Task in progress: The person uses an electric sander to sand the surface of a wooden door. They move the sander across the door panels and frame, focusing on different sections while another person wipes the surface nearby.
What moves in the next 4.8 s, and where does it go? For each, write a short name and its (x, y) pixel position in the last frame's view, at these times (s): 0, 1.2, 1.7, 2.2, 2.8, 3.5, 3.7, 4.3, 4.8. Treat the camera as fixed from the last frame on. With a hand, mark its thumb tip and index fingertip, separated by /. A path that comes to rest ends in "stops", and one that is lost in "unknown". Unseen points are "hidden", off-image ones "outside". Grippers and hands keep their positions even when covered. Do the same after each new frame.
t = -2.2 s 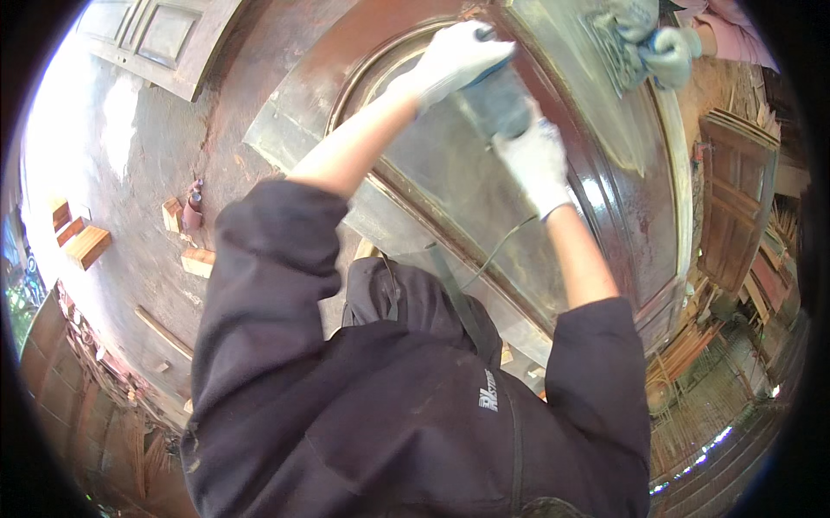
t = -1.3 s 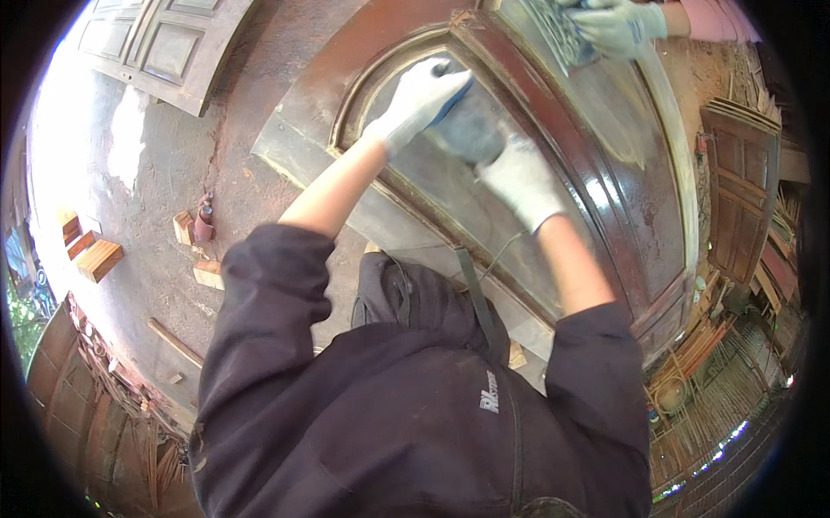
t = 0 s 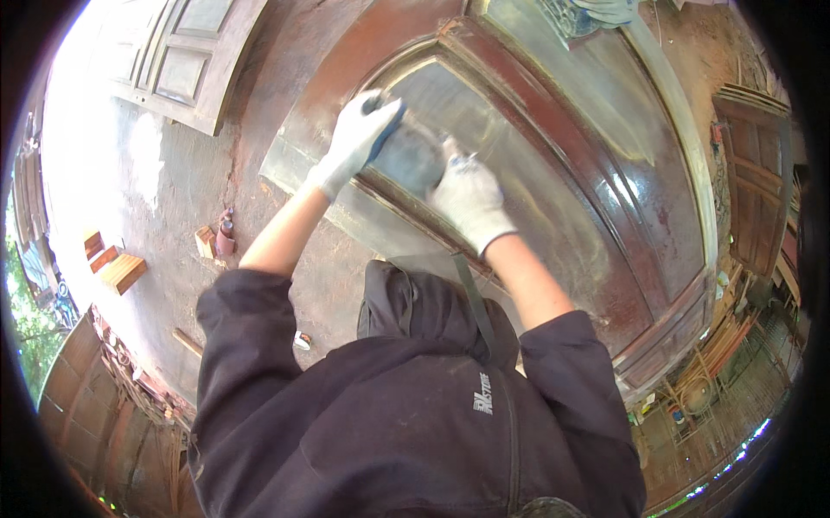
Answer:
grey and blue electric sander: (407, 157) (390, 128) (433, 82) (454, 81) (561, 226) (411, 155) (436, 182) (390, 137) (432, 154)
left hand: (398, 105)/(395, 113) (376, 80)/(381, 82) (433, 36)/(439, 35) (468, 39)/(467, 41) (600, 197)/(581, 183) (411, 105)/(407, 110) (432, 129)/(428, 132) (365, 86)/(372, 98) (415, 103)/(417, 111)
right hand: (438, 184)/(452, 143) (437, 147)/(440, 124) (465, 120)/(475, 106) (477, 121)/(486, 110) (551, 248)/(568, 232) (438, 186)/(455, 153) (447, 222)/(469, 183) (434, 157)/(437, 125) (467, 177)/(473, 144)

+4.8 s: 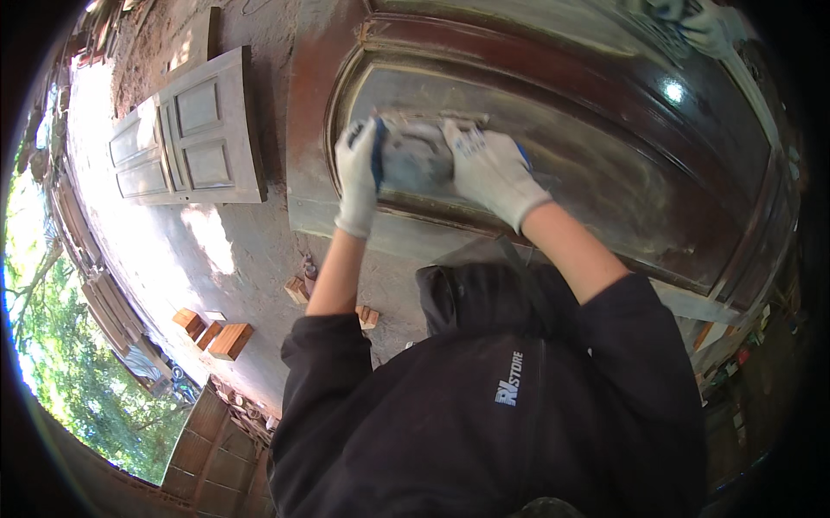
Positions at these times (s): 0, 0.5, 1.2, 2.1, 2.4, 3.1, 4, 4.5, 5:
grey and blue electric sander: (415, 157) (466, 124) (552, 203) (483, 173) (532, 143) (566, 172) (531, 228) (539, 142) (471, 110)
left hand: (373, 120)/(381, 124) (443, 75)/(444, 79) (538, 170)/(530, 167) (441, 131)/(448, 135) (505, 97)/(498, 98) (546, 128)/(524, 123) (513, 192)/(506, 189) (524, 98)/(510, 92) (437, 59)/(436, 58)
right hand: (460, 163)/(454, 127) (497, 154)/(506, 101) (569, 229)/(576, 185) (525, 185)/(518, 146) (559, 173)/(561, 125) (577, 198)/(584, 147) (553, 250)/(557, 205) (553, 176)/(562, 132) (491, 142)/(506, 104)

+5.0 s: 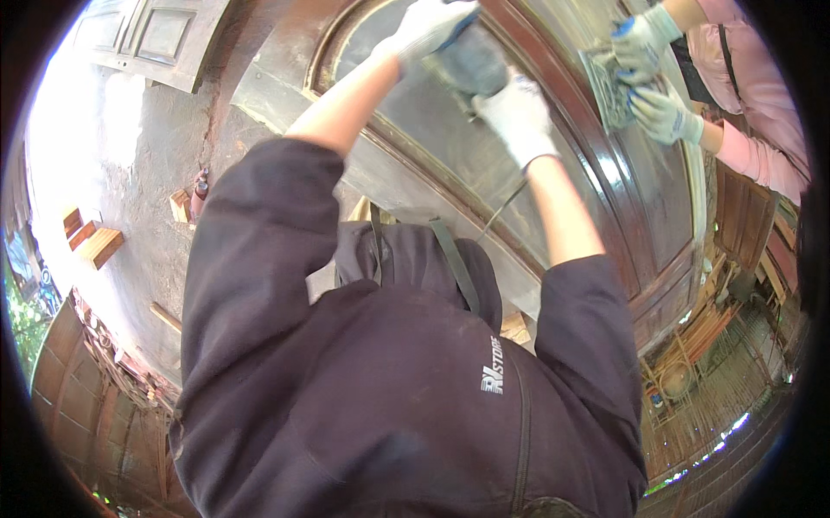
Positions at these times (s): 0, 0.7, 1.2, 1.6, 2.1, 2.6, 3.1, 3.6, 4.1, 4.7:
grey and blue electric sander: (469, 63) (435, 156) (523, 228) (460, 60) (398, 62) (455, 89) (463, 30) (451, 31) (454, 131) (545, 125)
left hand: (470, 10)/(463, 12) (420, 112)/(421, 116) (530, 190)/(519, 186) (458, 19)/(458, 15) (357, 20)/(362, 26) (412, 44)/(413, 60) outside outside (412, 92)/(412, 93) (539, 78)/(527, 79)
right hand: (475, 96)/(501, 75) (454, 188)/(469, 157) (514, 248)/(539, 213) (474, 95)/(493, 74) (436, 68)/(427, 39) (480, 114)/(470, 68) (483, 55)/(480, 25) (475, 57)/(475, 25) (478, 154)/(475, 113) (555, 153)/(558, 131)

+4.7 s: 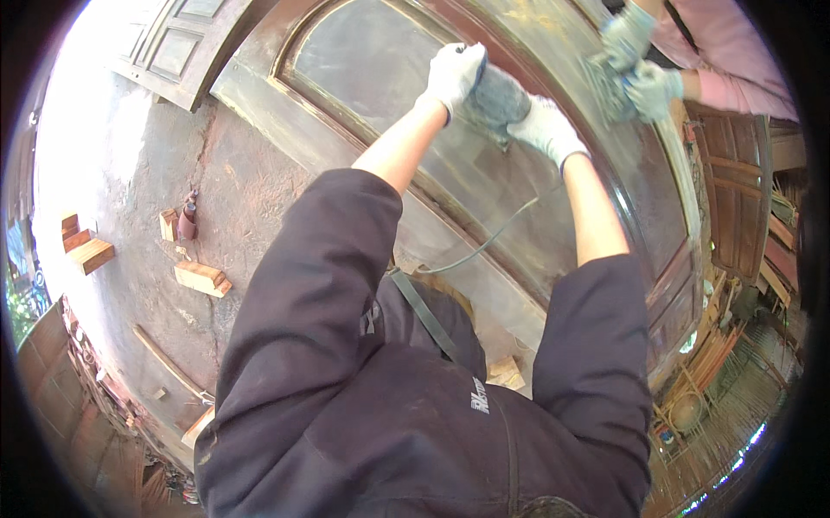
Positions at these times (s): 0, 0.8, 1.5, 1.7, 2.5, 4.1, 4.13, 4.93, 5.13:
grey and blue electric sander: (495, 100) (569, 226) (478, 83) (532, 140) (551, 243) (528, 269) (518, 260) (491, 215) (552, 280)
left hand: (479, 50)/(472, 59) (593, 247)/(586, 221) (475, 32)/(462, 42) (544, 105)/(520, 104) (560, 214)/(546, 212) (531, 236)/(523, 236) (523, 223)/(515, 224) (493, 171)/(489, 166) (573, 243)/(563, 237)
right hand: (510, 127)/(512, 109) (580, 244)/(580, 215) (496, 101)/(493, 87) (544, 168)/(541, 143) (551, 265)/(561, 229) (525, 294)/(542, 252) (518, 284)/(536, 243) (496, 255)/(518, 222) (546, 298)/(568, 268)

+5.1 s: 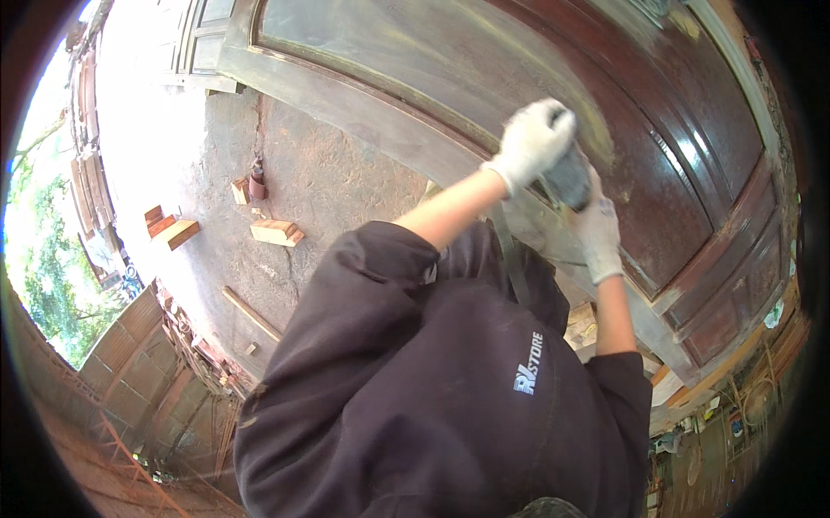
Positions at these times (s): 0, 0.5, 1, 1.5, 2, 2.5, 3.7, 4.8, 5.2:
grey and blue electric sander: (564, 175) (551, 160) (330, 48) (516, 130) (564, 146) outside (416, 82) (593, 134) (517, 76)
left hand: (570, 116)/(564, 114) (555, 108)/(549, 105) (321, 17)/(326, 22) (531, 82)/(516, 72) (576, 96)/(557, 83) outside (399, 33)/(394, 48) (585, 79)/(573, 77) (493, 22)/(485, 34)
right hand: (567, 204)/(592, 163) (557, 189)/(577, 149) (362, 69)/(375, 41) (518, 166)/(541, 154) (566, 181)/(581, 169) (485, 9)/(491, 5) (449, 101)/(454, 99) (598, 157)/(606, 120) (538, 107)/(540, 70)

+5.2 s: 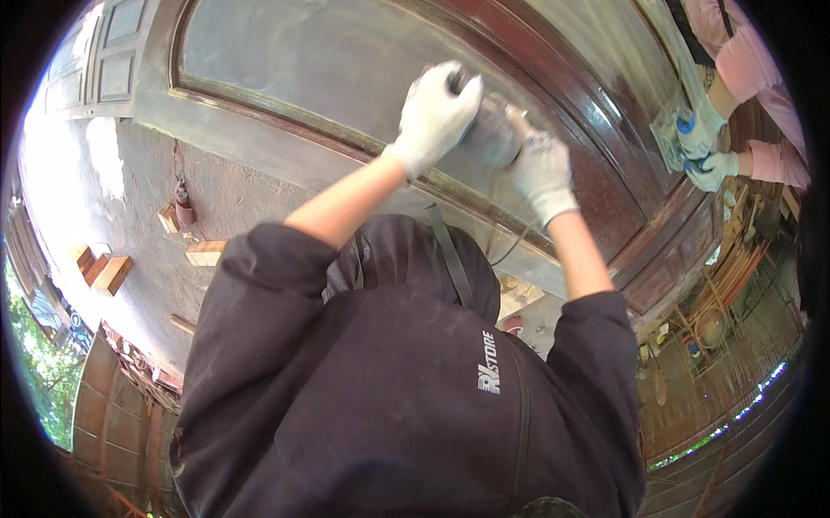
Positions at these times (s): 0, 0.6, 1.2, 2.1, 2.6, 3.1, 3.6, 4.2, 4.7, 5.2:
grey and blue electric sander: (489, 129) (462, 159) (495, 190) (469, 170) (468, 143) (386, 30) (584, 155) (451, 38) (514, 126) (578, 253)
left hand: (476, 79)/(462, 87) (454, 112)/(439, 117) (498, 153)/(484, 143) (466, 127)/(447, 132) (468, 88)/(449, 82) outside (602, 118)/(581, 112) outside (519, 80)/(516, 69) (601, 234)/(593, 232)
right hand: (502, 154)/(506, 113) (482, 182)/(490, 139) (502, 212)/(517, 172) (490, 188)/(497, 153) (490, 166)/(498, 128) (420, 60)/(432, 40) (582, 173)/(592, 151) (491, 66)/(494, 47) (530, 157)/(543, 137) (570, 264)/(596, 237)

